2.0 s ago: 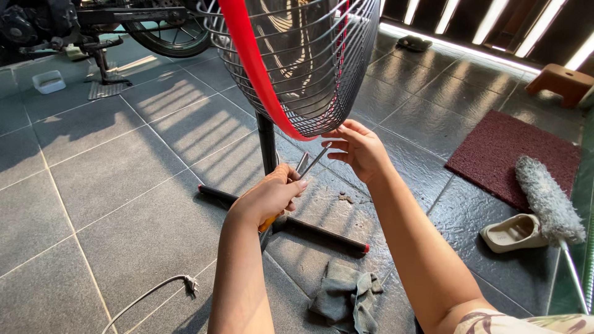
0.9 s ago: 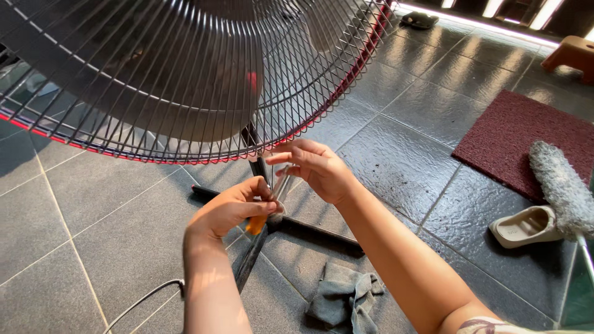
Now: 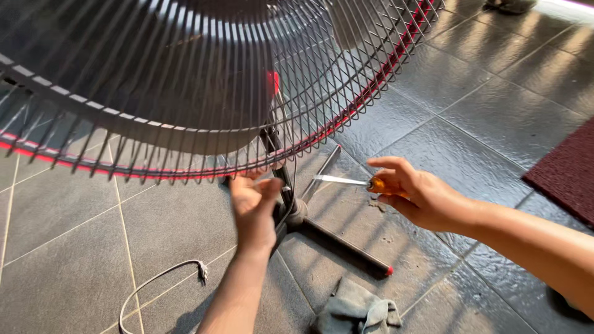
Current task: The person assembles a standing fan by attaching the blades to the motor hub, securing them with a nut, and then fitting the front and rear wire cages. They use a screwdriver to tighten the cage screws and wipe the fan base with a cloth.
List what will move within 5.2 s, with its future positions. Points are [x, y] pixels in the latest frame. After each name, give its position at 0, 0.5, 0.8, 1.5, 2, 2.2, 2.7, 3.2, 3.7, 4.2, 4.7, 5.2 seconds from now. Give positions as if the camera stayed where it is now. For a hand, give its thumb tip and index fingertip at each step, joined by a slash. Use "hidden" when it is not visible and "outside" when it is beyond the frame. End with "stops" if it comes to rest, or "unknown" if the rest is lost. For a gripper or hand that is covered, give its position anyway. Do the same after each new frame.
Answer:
orange-handled screwdriver: [368, 184] [367, 147] [361, 145] [358, 137] [354, 142] [355, 141] [357, 140] [358, 142] [354, 143] [351, 146] stops
fan head with red-rimmed wire cage: [213, 60] [290, 85] [294, 95] [291, 106] [285, 95] stops
left hand: [278, 179]/[255, 159] [284, 174]/[269, 165] [277, 171]/[272, 166] [275, 169]/[272, 168] [279, 172]/[276, 169] [280, 174]/[277, 170] [285, 173]/[281, 167] [288, 173]/[281, 166] [287, 172]/[284, 169] [283, 174]/[278, 172] stops
right hand: [380, 199]/[369, 166] [379, 158]/[359, 135] [372, 155]/[356, 135] [367, 144]/[366, 125] [374, 144]/[365, 125] [377, 141]/[366, 124] [384, 149]/[372, 118] [386, 141]/[376, 129] [383, 143]/[370, 131] [374, 150]/[359, 136] [381, 148]/[373, 136] [380, 157]/[371, 132]

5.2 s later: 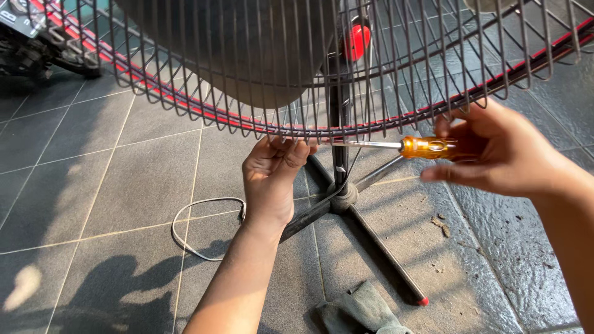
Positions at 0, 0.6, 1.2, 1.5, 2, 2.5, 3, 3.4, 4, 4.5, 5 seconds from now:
right hand: [436, 169]/[439, 135] [432, 166]/[427, 146] [446, 150]/[438, 133] [442, 161]/[437, 137] [437, 164]/[425, 144] [443, 153]/[435, 136] [438, 154]/[428, 139] [443, 157]/[435, 145] [440, 173]/[440, 132] [436, 173]/[442, 136] [436, 176]/[435, 141]

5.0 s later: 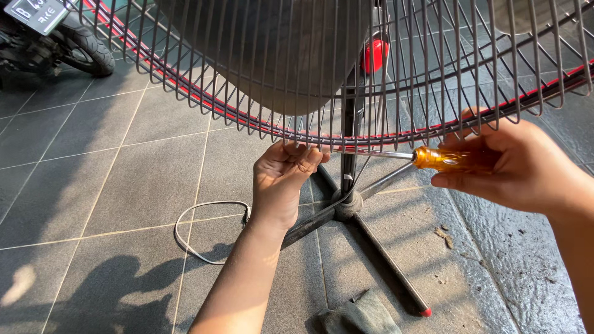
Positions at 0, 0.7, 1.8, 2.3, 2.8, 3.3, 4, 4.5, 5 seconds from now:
orange-handled screwdriver: [417, 158] [409, 156] [404, 161] [391, 175] [401, 170] [399, 166] [409, 151] [405, 157] [404, 166]
left hand: [315, 153]/[309, 150] [308, 152]/[305, 148] [304, 148]/[301, 145] [302, 147]/[300, 145] [302, 146]/[302, 146] [302, 149]/[300, 146] [306, 149]/[304, 147] stops
right hand: [447, 183]/[447, 148] [435, 177]/[436, 153] [428, 182]/[433, 160] [411, 213]/[405, 177] [425, 176]/[418, 177] [415, 184]/[423, 158] [421, 161]/[430, 151] [420, 177]/[423, 152] [419, 180]/[417, 168]

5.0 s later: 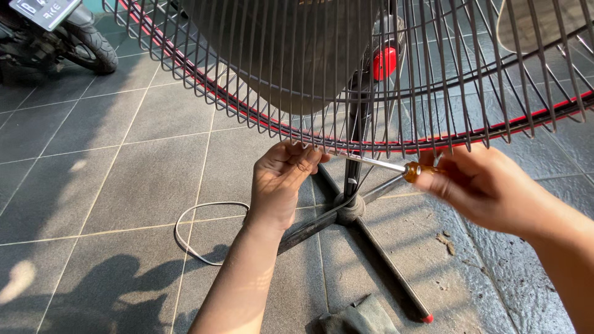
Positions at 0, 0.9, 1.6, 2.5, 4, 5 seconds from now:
orange-handled screwdriver: [408, 171] [397, 184] [370, 251] [312, 289] [295, 292] [295, 292]
grey cloth: [357, 317] [357, 317] [357, 317] outside [253, 211] [336, 165]
left hand: [315, 150]/[312, 151] [322, 152]/[321, 149] [341, 202]/[350, 182] [300, 277]/[305, 275] [275, 149]/[303, 152] [319, 153]/[335, 150]
right hand: [423, 185]/[421, 173] [394, 207]/[399, 192] [374, 250]/[362, 256] [343, 314]/[359, 299] [350, 155]/[330, 156] [409, 150]/[401, 144]

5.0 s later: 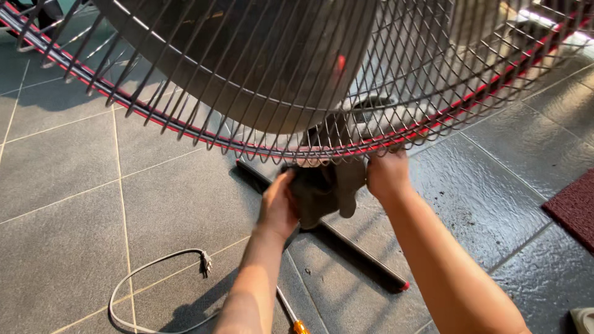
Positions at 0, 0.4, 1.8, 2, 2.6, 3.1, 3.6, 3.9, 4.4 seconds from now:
grey cloth: [329, 181] [310, 194] [319, 204] [328, 248] [334, 239] [349, 254] [383, 281] [395, 297] [288, 245]
left hand: [288, 172]/[302, 165] [301, 172]/[306, 168] [318, 246]/[315, 248] [331, 273]/[327, 271] [349, 298]/[345, 297] [374, 308]/[364, 308] [399, 332]/outside outside [310, 308]/[307, 312]
right hand: [371, 148]/[361, 144] [309, 152]/[309, 150] [303, 194]/[310, 190] [322, 233]/[334, 226] [330, 236]/[329, 226] [353, 257]/[354, 252] [389, 283]/[388, 277] [405, 281]/[406, 280] [289, 252]/[292, 245]

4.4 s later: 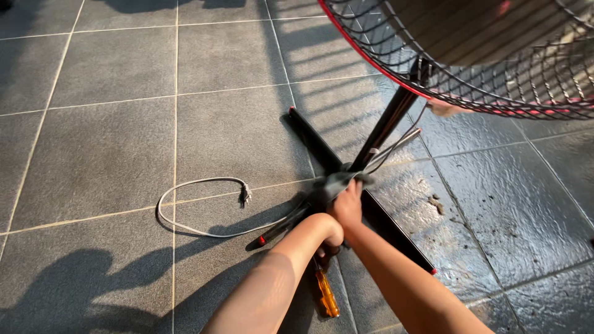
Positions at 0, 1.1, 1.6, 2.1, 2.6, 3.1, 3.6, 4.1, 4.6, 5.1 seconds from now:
grey cloth: [332, 190] [259, 229] [322, 186] [291, 242] [348, 187] [388, 160] [356, 160] [377, 161] [392, 145] [397, 135]
grey power cord with plug: [218, 236] [199, 234] [215, 233] [215, 231] [222, 230] [235, 220] stops
left hand: [335, 252]/[330, 255] [278, 201]/[273, 206] [308, 186]/[300, 193] [290, 172]/[289, 183] [310, 177]/[302, 171] [329, 189]/[322, 172] [329, 191]/[328, 181] [333, 184]/[334, 176] [337, 181]/[337, 174] [329, 181]/[335, 177]
right hand: [332, 197]/[335, 192] [266, 226]/[265, 223] [310, 194]/[324, 184] [261, 249]/[259, 234] [378, 165]/[373, 165] [418, 126]/[418, 131] [369, 162]/[366, 157] [374, 155]/[373, 149] [389, 136]/[386, 127] [390, 118]/[390, 120]

